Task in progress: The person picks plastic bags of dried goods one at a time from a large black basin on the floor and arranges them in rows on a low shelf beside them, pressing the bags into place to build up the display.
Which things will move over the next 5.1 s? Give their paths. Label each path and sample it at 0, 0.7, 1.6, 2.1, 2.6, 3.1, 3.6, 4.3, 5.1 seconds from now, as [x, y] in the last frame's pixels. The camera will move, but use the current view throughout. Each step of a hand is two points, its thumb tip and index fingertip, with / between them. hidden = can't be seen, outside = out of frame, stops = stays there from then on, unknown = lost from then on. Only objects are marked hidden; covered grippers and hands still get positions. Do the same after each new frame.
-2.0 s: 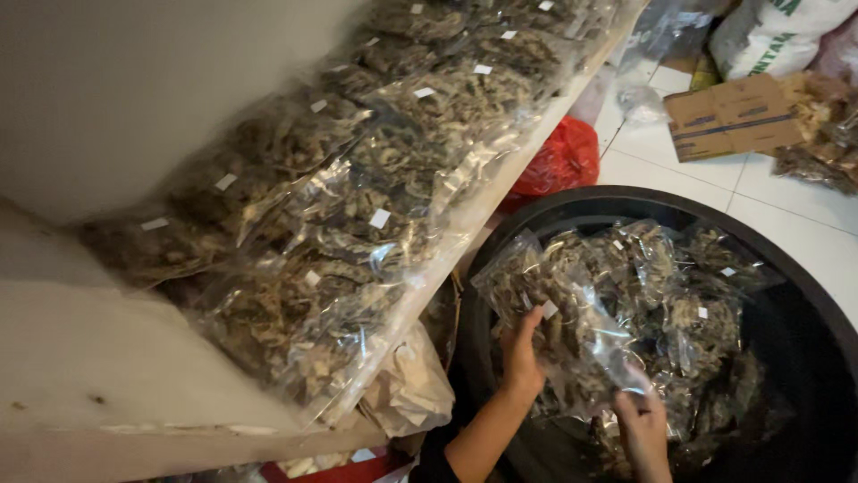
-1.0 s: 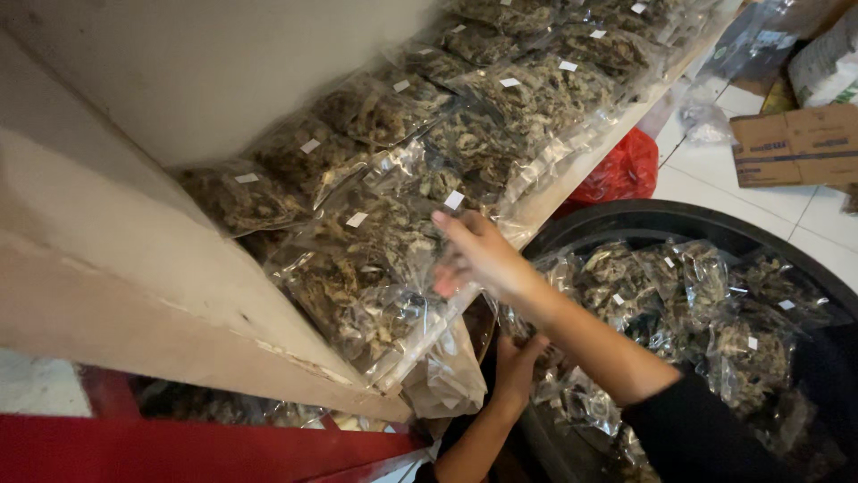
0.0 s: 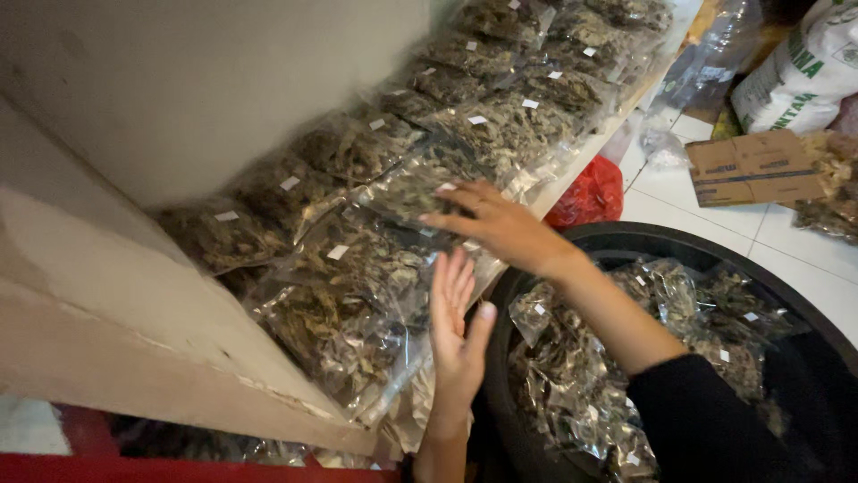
clear bag of dried goods: hidden hidden [635, 419] [685, 394] [640, 385] [587, 395] [599, 401] [601, 411] [590, 351]
clear bag of dried goods: hidden hidden hidden hidden hidden hidden [682, 468] [677, 461] [622, 369]
left hand: [486, 306]/[438, 259] [539, 333]/[538, 312] [625, 433]/[612, 415] [639, 390]/[623, 376] [642, 381]/[637, 359] [606, 386]/[609, 384] [607, 389]/[599, 373] [610, 381]/[616, 392] [589, 354]/[580, 355]
right hand: [474, 229]/[429, 216] [521, 271]/[503, 234] [598, 455]/[600, 457] [737, 414]/[723, 413] [665, 414]/[666, 394] [618, 449]/[623, 426] outside/[706, 478] [698, 448]/[694, 441] [688, 411]/[645, 383]

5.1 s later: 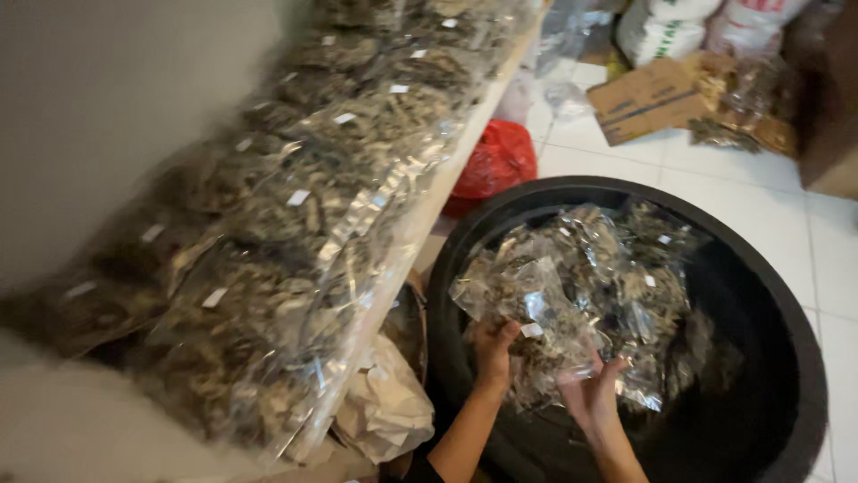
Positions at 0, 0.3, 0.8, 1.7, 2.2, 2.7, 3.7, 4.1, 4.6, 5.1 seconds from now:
clear bag of dried goods: [516, 315] [467, 321] [440, 333] [419, 305] [189, 367] [184, 361] stops
clear bag of dried goods: [552, 322] [516, 293] [197, 214] [103, 265] stops
clear bag of dried goods: hidden hidden hidden hidden hidden hidden [591, 371] [598, 370] [582, 386] [574, 353]
left hand: [513, 319]/[508, 321] [453, 324]/[460, 318] [422, 332]/[413, 311] [392, 333]/[403, 302] [327, 421]/[313, 363] [498, 329]/[492, 314] [567, 401]/[556, 383] [576, 384]/[569, 373] [573, 357]/[571, 355] [572, 348]/[560, 328]
right hand: [614, 344]/[575, 329] [578, 282]/[562, 296] [280, 198]/[254, 208] [483, 388]/[450, 345] [232, 361]/[130, 388] [389, 365]/[371, 339] [622, 378]/[651, 331] [625, 403]/[637, 359] [590, 398]/[593, 358] [569, 363]/[587, 342]

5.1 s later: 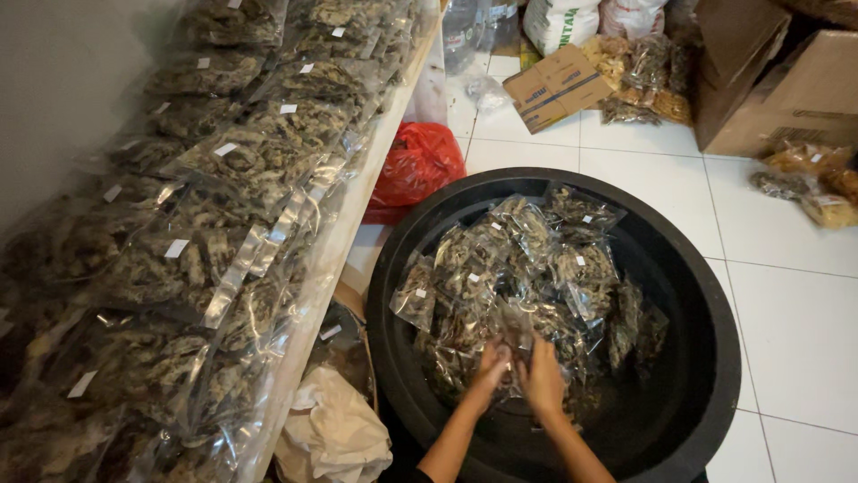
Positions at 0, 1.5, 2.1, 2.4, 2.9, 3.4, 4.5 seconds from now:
clear bag of dried goods: [516, 346] [85, 337] [95, 342] stops
clear bag of dried goods: hidden hidden hidden hidden hidden [502, 354] [474, 356]
left hand: [513, 343]/[500, 324] [486, 372]/[481, 346] [497, 396]/[481, 376] [497, 398]/[479, 379] [497, 398]/[477, 376] [485, 335]/[461, 326] [466, 326]/[465, 323]
right hand: [512, 357]/[526, 333] [177, 340]/[68, 342] [469, 315]/[478, 289] [518, 372]/[524, 350] [550, 346]/[567, 337] [523, 329]/[524, 327] [535, 339]/[522, 297]

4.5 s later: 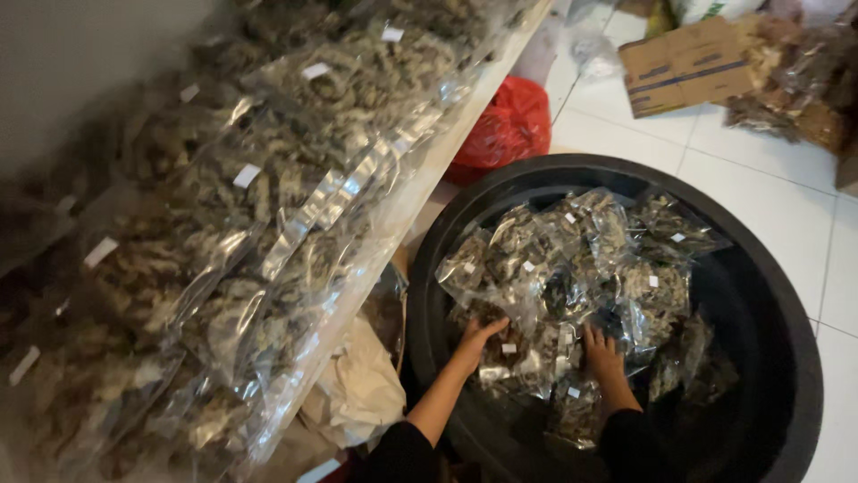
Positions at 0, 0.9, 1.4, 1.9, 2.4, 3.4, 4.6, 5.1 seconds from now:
clear bag of dried goods: [563, 352] [570, 322] [398, 188] [162, 85] [156, 95] stops
clear bag of dried goods: [509, 352] [520, 298] [340, 229] [275, 235] [295, 205] [291, 128] stops
left hand: [511, 318]/[509, 313] [505, 279]/[523, 280] [283, 224]/[320, 185] [226, 268]/[244, 246] [237, 220]/[266, 195] [336, 169]/[267, 148] [518, 367]/[506, 345] [507, 308]/[496, 297]
right hand: [579, 350]/[578, 302] [577, 352]/[575, 330] [434, 217]/[407, 190] [223, 96]/[163, 81] [370, 274]/[275, 201] [416, 94]/[431, 50] [525, 342]/[520, 352] [527, 268]/[515, 271]

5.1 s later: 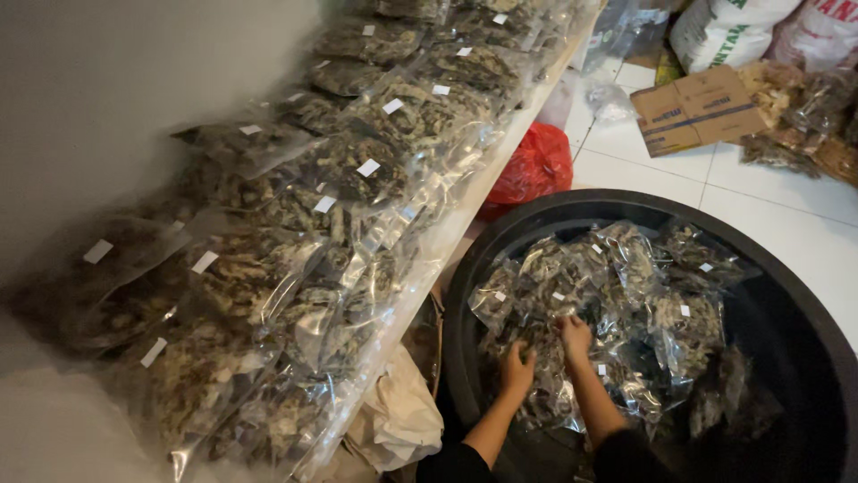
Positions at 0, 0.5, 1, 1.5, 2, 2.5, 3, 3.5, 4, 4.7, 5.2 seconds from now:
clear bag of dried goods: hidden [561, 285] [548, 279] [565, 363] [539, 367] [579, 359] [353, 82] [298, 98] stops
clear bag of dried goods: [543, 352] [547, 355] [510, 335] [523, 321] [520, 325] [507, 321] [482, 359] [466, 330] [235, 192] [190, 207] [190, 207]
left hand: [543, 338]/[530, 328] [526, 322]/[537, 327] [509, 320]/[494, 312] [530, 335]/[532, 328] [519, 340]/[538, 332] [492, 324]/[508, 326] [454, 344]/[457, 322] [407, 337]/[407, 315] [264, 322]/[283, 258] [545, 349]/[525, 328] [530, 341]/[493, 326]
right hand: [560, 298]/[549, 301] [571, 342]/[553, 341] [527, 267]/[523, 275] [511, 373]/[509, 365] [551, 360]/[564, 316] [613, 314]/[607, 322] [417, 77]/[413, 73] [505, 308]/[488, 255] [318, 233]/[264, 211] [552, 290]/[540, 280] [609, 456]/[613, 449]

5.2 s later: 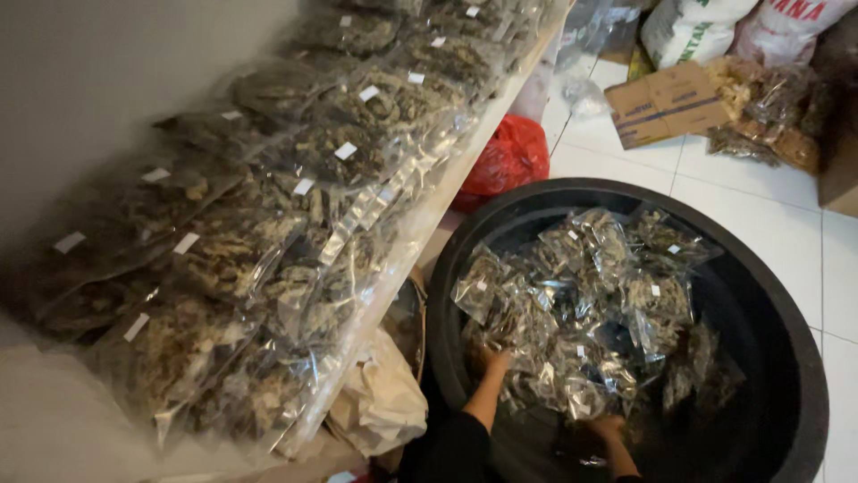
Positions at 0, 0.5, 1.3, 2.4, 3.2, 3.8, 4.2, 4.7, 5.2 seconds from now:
clear bag of dried goods: hidden hidden hidden [553, 292] [548, 319] [541, 306] [525, 287] [473, 39] [435, 17]
clear bag of dried goods: [507, 335] [511, 324] [489, 305] [472, 316] [521, 329] [502, 319] [465, 284] [458, 276] [453, 269]
left hand: [509, 324]/[475, 311] [513, 327]/[488, 312] [496, 320]/[493, 317] [461, 306]/[465, 313] [548, 354]/[521, 302] [537, 329]/[510, 306] [461, 303]/[447, 284] [439, 293]/[414, 277] [457, 289]/[429, 269]
right hand: [586, 431]/[590, 424] [570, 417]/[584, 408] [500, 310]/[501, 293] [574, 297]/[573, 290] [553, 346]/[561, 331] [573, 366]/[580, 323] [547, 288]/[548, 277] [511, 23]/[513, 26] [391, 27]/[395, 2]

